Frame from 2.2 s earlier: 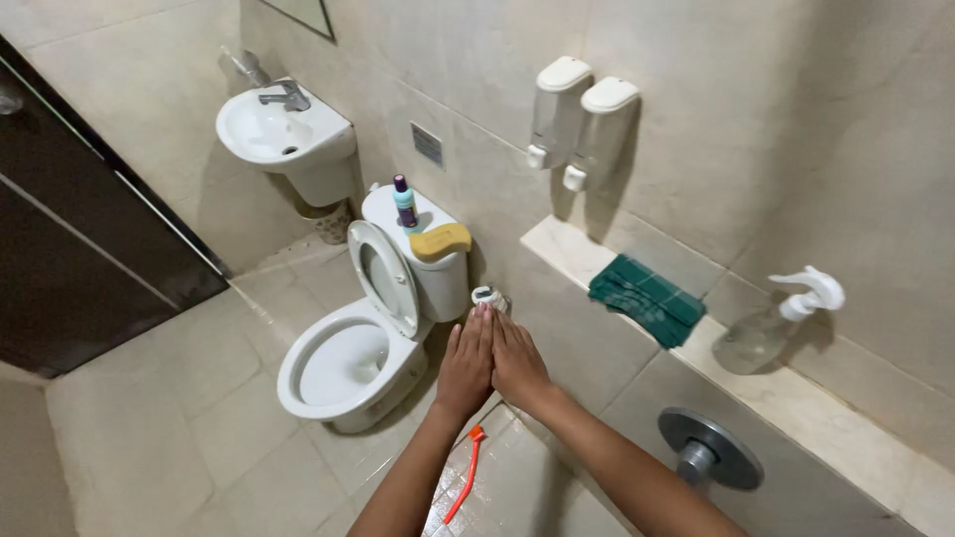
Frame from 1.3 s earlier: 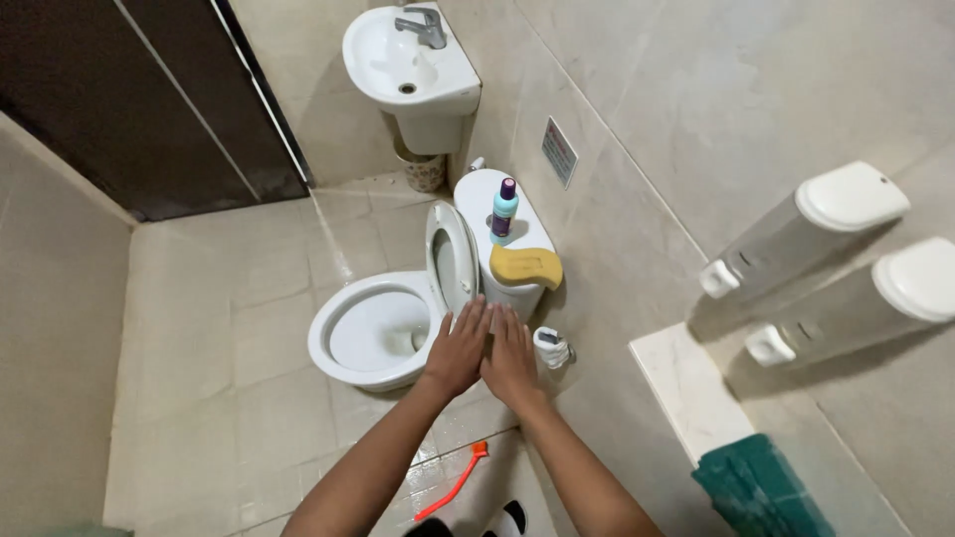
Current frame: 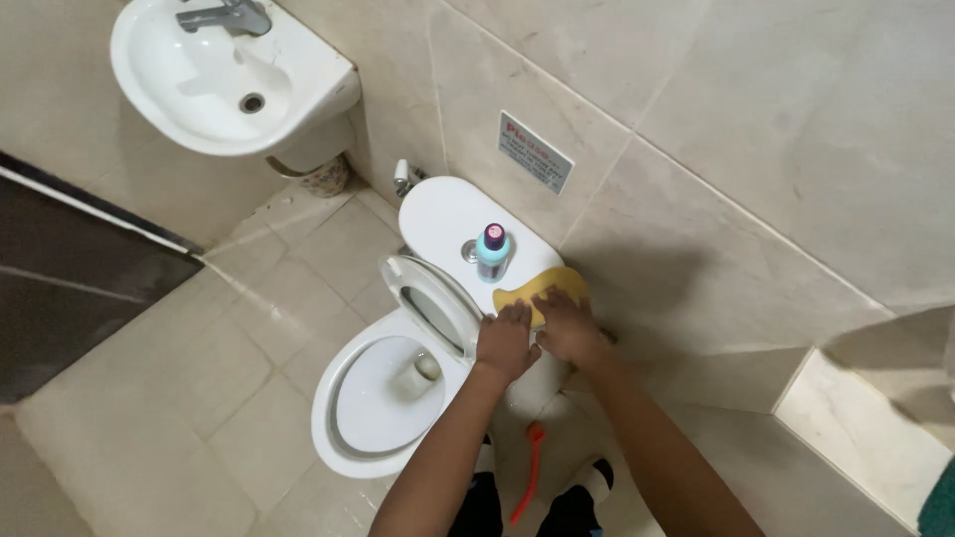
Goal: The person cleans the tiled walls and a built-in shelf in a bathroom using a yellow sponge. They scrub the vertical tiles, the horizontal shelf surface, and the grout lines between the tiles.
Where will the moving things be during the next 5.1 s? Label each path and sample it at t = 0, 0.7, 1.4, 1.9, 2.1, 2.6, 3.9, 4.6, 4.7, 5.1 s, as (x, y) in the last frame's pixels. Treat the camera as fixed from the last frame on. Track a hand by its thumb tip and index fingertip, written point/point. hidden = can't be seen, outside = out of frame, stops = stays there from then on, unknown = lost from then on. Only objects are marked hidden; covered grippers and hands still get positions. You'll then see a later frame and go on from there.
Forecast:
yellow sponge: (540, 294) (527, 288) (510, 289) (515, 299) (520, 306) (555, 359) outside outside outside outside
left hand: (535, 350)/(524, 306) (516, 321)/(503, 283) (498, 309)/(497, 297) (509, 317)/(506, 289) (511, 327)/(510, 305) (547, 381)/(548, 355) outside outside outside outside
right hand: (542, 338)/(536, 298) (550, 299)/(527, 287) (540, 295)/(525, 277) (540, 315)/(531, 284) (535, 322)/(529, 291) (567, 382)/(573, 349) outside outside outside outside

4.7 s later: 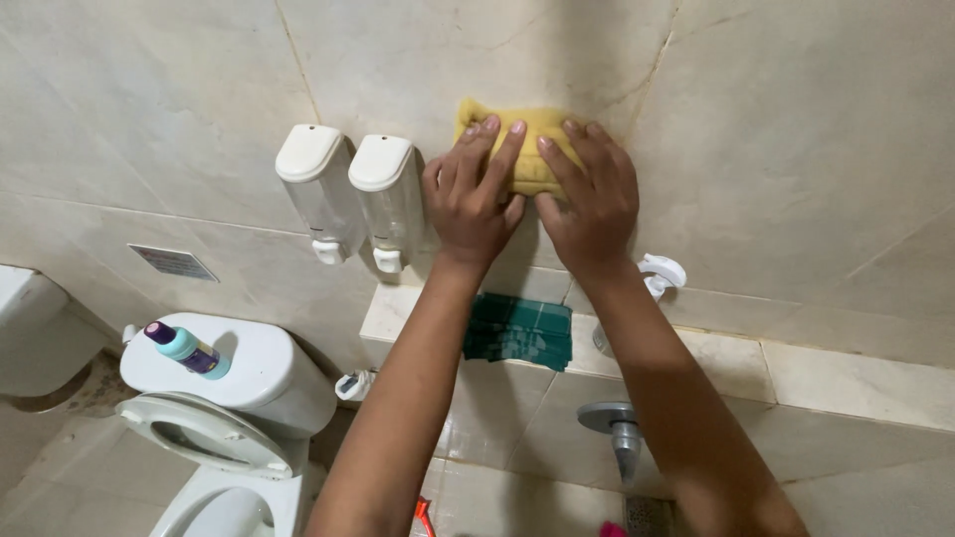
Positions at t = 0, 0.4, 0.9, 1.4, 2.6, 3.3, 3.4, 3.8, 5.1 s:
yellow sponge: (525, 148) (497, 234) (531, 261) (661, 127) (760, 217) (757, 384) (674, 321) stops
green checked cloth: (518, 331) (518, 331) (518, 331) (518, 331) (518, 331) (518, 331) (522, 377) (478, 388) (12, 535)
clear spray bottle with white trigger: (634, 306) (634, 306) (634, 306) (634, 306) (634, 306) (634, 306) (634, 306) (558, 388) (182, 437)
left hand: (511, 179)/(518, 124) (494, 267)/(489, 220) (517, 297)/(511, 234) (611, 135)/(642, 81) (699, 289)/(725, 239) (594, 411)/(595, 360) (548, 407)/(549, 350) (477, 404)/(488, 376) outside
right hand: (551, 189)/(544, 145) (524, 263)/(505, 229) (549, 289)/(533, 239) (685, 171)/(686, 88) (795, 240)/(798, 187) (679, 388)/(685, 326) (630, 388)/(651, 320) (535, 399)/(564, 358) (162, 476)/(176, 428)

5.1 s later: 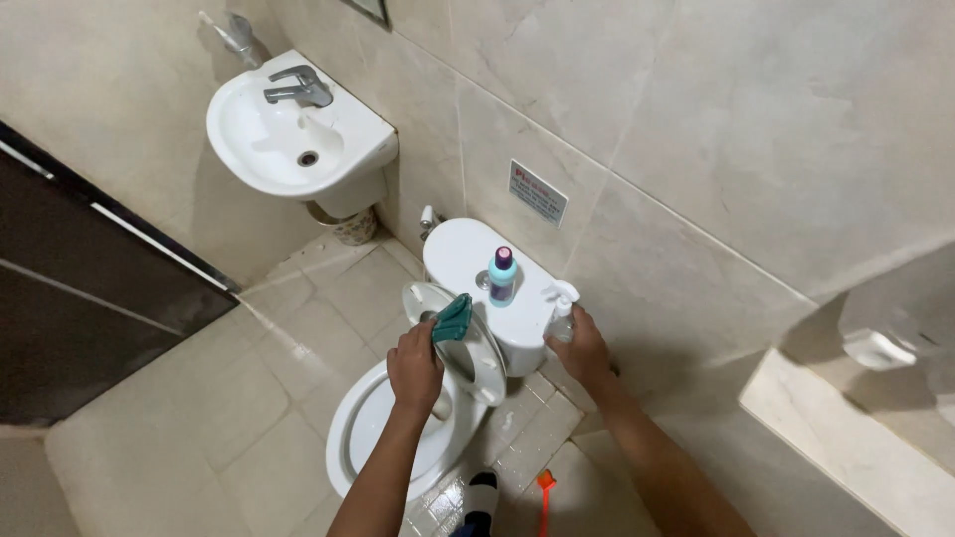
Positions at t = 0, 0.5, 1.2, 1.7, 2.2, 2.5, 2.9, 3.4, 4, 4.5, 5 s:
green checked cloth: (452, 318) (456, 261) (474, 287) (443, 229) stops
clear spray bottle with white trigger: (561, 315) (539, 290) (548, 295) (531, 259) stops
left hand: (428, 345)/(433, 320) (443, 269)/(450, 246) (469, 310)/(466, 274) (534, 327)/(529, 293) (860, 413)/(883, 379) outside outside outside outside outside outside
right hand: (544, 338)/(565, 305) (522, 300)/(543, 280) (530, 304)/(574, 275) (552, 306)/(578, 267) (856, 401)/(882, 371) outside outside outside outside outside outside

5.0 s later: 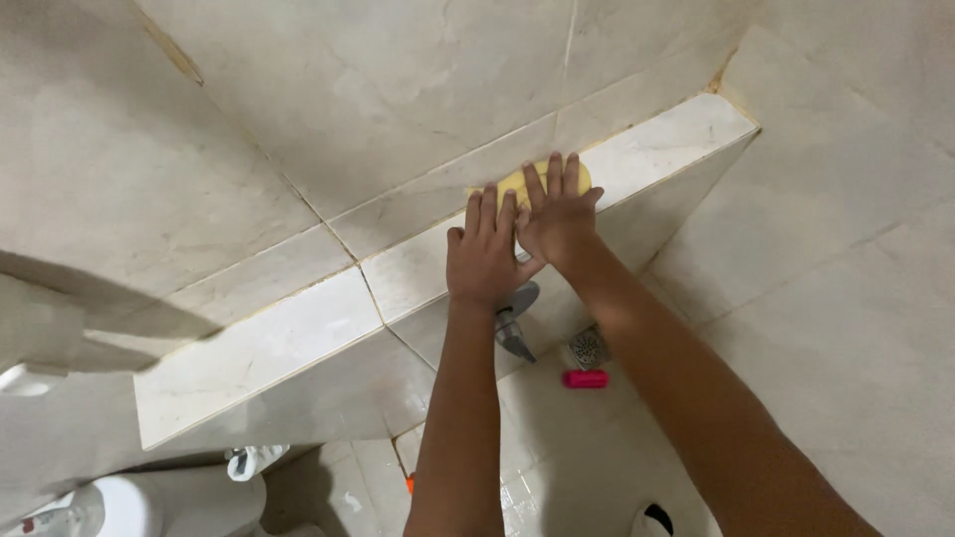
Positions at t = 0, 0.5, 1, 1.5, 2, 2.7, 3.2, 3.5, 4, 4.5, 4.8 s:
yellow sponge: (530, 188) (570, 193) (578, 194) (555, 201) (521, 235) (449, 77) (390, 201) outside (379, 126) (381, 200) (350, 20)
left hand: (543, 252)/(508, 191) (553, 261)/(528, 193) (554, 264)/(537, 194) (546, 258)/(525, 196) (490, 269)/(461, 227) (297, 78)/(240, 18) (284, 84)/(236, 16) (278, 91)/(231, 21) (277, 91)/(228, 25) (282, 94)/(235, 30) (276, 90)/(227, 27)
right hand: (522, 208)/(528, 163) (542, 216)/(554, 168) (548, 215)/(566, 170) (540, 222)/(550, 174) (526, 258)/(534, 197) (483, 149)/(464, 65) (440, 228)/(394, 191) (452, 75)/outside (439, 180)/(402, 116) (439, 216)/(392, 184) (421, 105)/(387, 20)

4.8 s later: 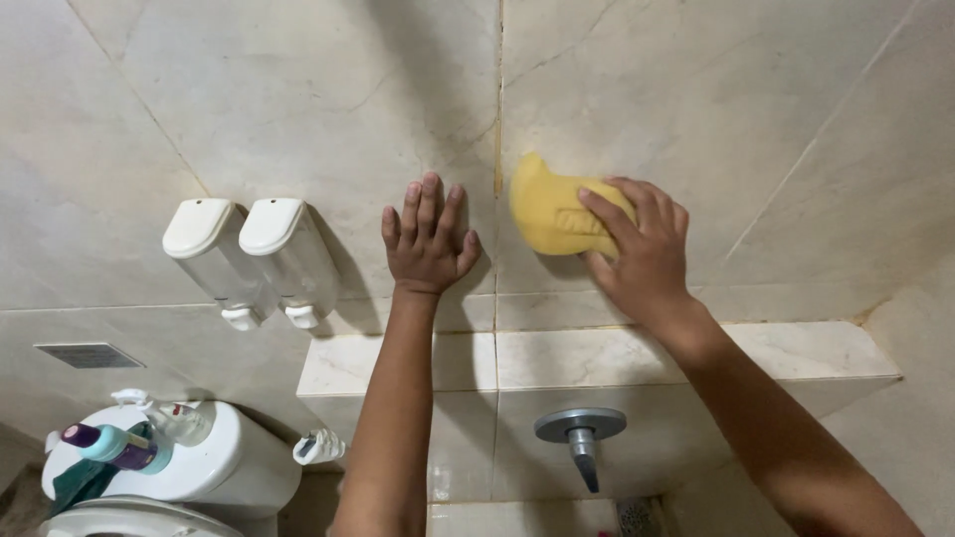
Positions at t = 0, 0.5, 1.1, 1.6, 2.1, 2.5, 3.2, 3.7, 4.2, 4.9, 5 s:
yellow sponge: (570, 212) (542, 289) (523, 312) (570, 214) (560, 245) (525, 306) (537, 310) (541, 279) (565, 225) (631, 165) (615, 198)
left hand: (471, 228)/(456, 186) (474, 225)/(458, 182) (472, 221)/(458, 178) (478, 218)/(465, 176) (469, 222)/(457, 178) (469, 219)/(455, 177) (467, 223)/(453, 181) (468, 223)/(454, 180) (459, 220)/(446, 178) (462, 227)/(437, 184) (469, 232)/(443, 186)
right hand: (584, 258)/(580, 202) (570, 319)/(547, 272) (555, 323)/(520, 294) (592, 237)/(586, 202) (590, 271)/(574, 228) (556, 318)/(530, 286) (566, 325)/(541, 292) (569, 294)/(549, 267) (598, 244)/(582, 214) (658, 200)/(650, 153) (640, 226)/(629, 192)

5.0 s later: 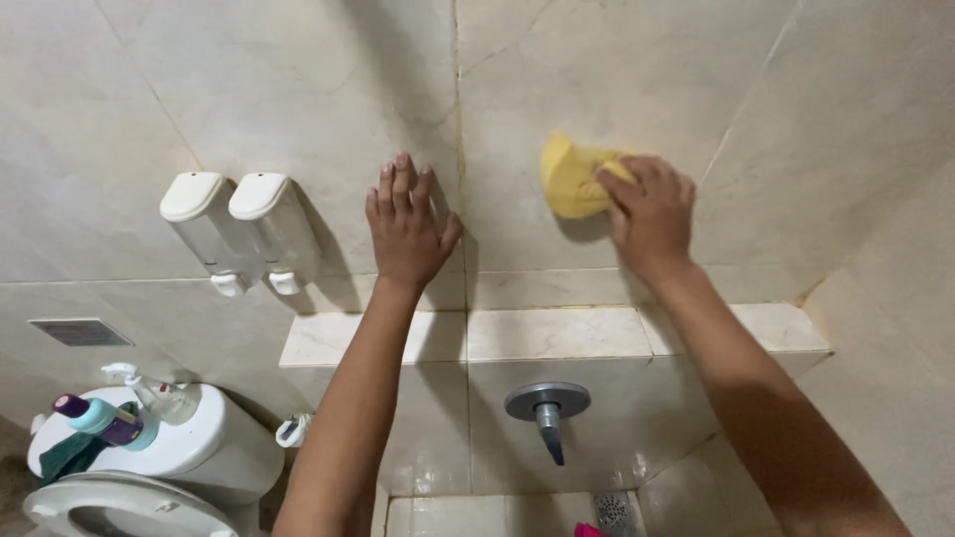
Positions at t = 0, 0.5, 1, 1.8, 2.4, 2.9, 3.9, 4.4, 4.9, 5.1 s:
yellow sponge: (588, 179) (609, 194) (643, 173) (613, 267) (642, 271) (644, 276) (653, 283) (777, 73) (769, 122) (819, 45)
left hand: (450, 213)/(422, 167) (577, 213)/(574, 154) (622, 187)/(631, 161) (601, 296)/(597, 257) (639, 288)/(621, 256) (643, 289)/(623, 264) (647, 300)/(628, 268) (749, 121)/(772, 40) (743, 163)/(759, 108) (782, 101)/(809, 24)
right hand: (613, 206)/(600, 172) (633, 213)/(616, 176) (668, 193)/(647, 165) (627, 287)/(619, 249) (651, 295)/(649, 254) (655, 304)/(650, 261) (673, 304)/(655, 273) (818, 108)/(807, 52) (803, 157)/(791, 117) (854, 86)/(855, 27)

